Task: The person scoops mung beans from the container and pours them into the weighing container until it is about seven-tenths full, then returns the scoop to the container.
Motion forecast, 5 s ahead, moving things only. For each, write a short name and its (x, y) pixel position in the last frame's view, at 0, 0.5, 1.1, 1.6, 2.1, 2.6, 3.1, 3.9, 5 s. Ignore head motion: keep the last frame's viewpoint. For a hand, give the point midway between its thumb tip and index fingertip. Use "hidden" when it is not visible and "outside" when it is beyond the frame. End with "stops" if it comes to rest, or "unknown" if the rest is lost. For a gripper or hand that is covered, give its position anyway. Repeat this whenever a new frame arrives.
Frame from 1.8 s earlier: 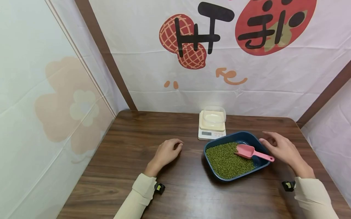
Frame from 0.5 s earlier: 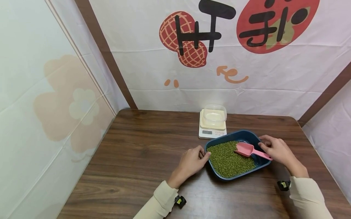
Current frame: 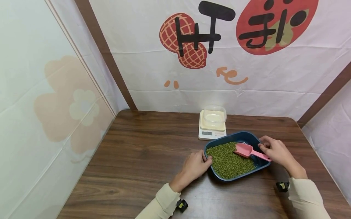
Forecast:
blue plastic tray of mung beans: (237, 156) (236, 157) (231, 157) (226, 157) (220, 158) (215, 159) (212, 159) stops
pink plastic scoop: (250, 151) (248, 153) (244, 155) (240, 156) (235, 159) (231, 160) (228, 161) (226, 160) (229, 157)
left hand: (200, 159) (198, 159) (192, 155) (186, 154) (182, 153) (178, 152) (175, 151) (174, 146) (174, 146)
right hand: (250, 143) (249, 145) (245, 147) (241, 149) (237, 152) (235, 153) (231, 154) (229, 150) (226, 160)

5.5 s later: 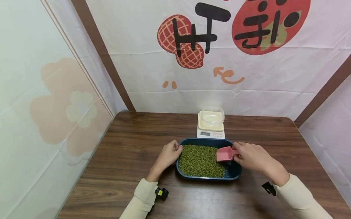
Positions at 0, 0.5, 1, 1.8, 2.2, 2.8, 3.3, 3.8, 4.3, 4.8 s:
pink plastic scoop: (230, 153) (230, 151) (225, 150) (219, 151) (215, 150) (210, 150) (206, 150) (203, 150) (198, 151) (197, 151)
right hand: (227, 154) (228, 152) (221, 151) (217, 153) (213, 152) (206, 152) (203, 152) (199, 152) (194, 153) (194, 153)

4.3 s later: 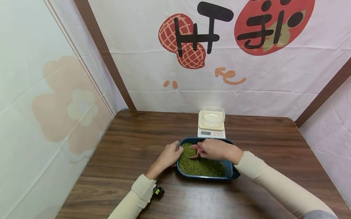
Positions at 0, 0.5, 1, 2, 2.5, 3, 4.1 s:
pink plastic scoop: (197, 151) (197, 151) (197, 151) (201, 149) (204, 150) (207, 152) (214, 140)
right hand: (193, 153) (193, 153) (193, 153) (200, 151) (205, 152) (208, 154) (214, 143)

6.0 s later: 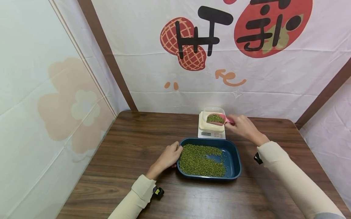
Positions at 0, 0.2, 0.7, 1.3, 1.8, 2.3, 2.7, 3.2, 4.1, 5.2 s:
pink plastic scoop: (222, 120) (222, 118) (223, 116) (225, 115) (225, 116) (226, 115) stops
right hand: (221, 123) (221, 122) (222, 120) (222, 119) (222, 119) (222, 118) (222, 119) (222, 119) (224, 118) (224, 117)

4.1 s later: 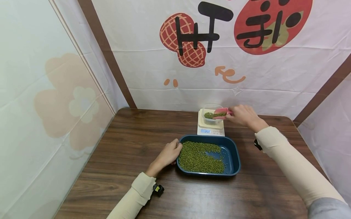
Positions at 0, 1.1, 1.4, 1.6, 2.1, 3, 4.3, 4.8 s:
pink plastic scoop: (225, 112) (227, 111) (227, 111) (227, 111) (226, 116) (221, 132) (230, 146) (231, 151)
right hand: (224, 116) (224, 114) (224, 113) (224, 113) (223, 118) (220, 134) (230, 147) (230, 150)

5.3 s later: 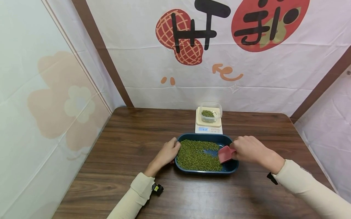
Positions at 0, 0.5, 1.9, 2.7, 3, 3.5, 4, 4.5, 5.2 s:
pink plastic scoop: (229, 153) (225, 153) (217, 153) (213, 154) (210, 153) (208, 153) (205, 153) (202, 152) (198, 152)
right hand: (228, 153) (223, 155) (215, 155) (210, 156) (208, 156) (205, 155) (202, 155) (199, 155) (193, 155)

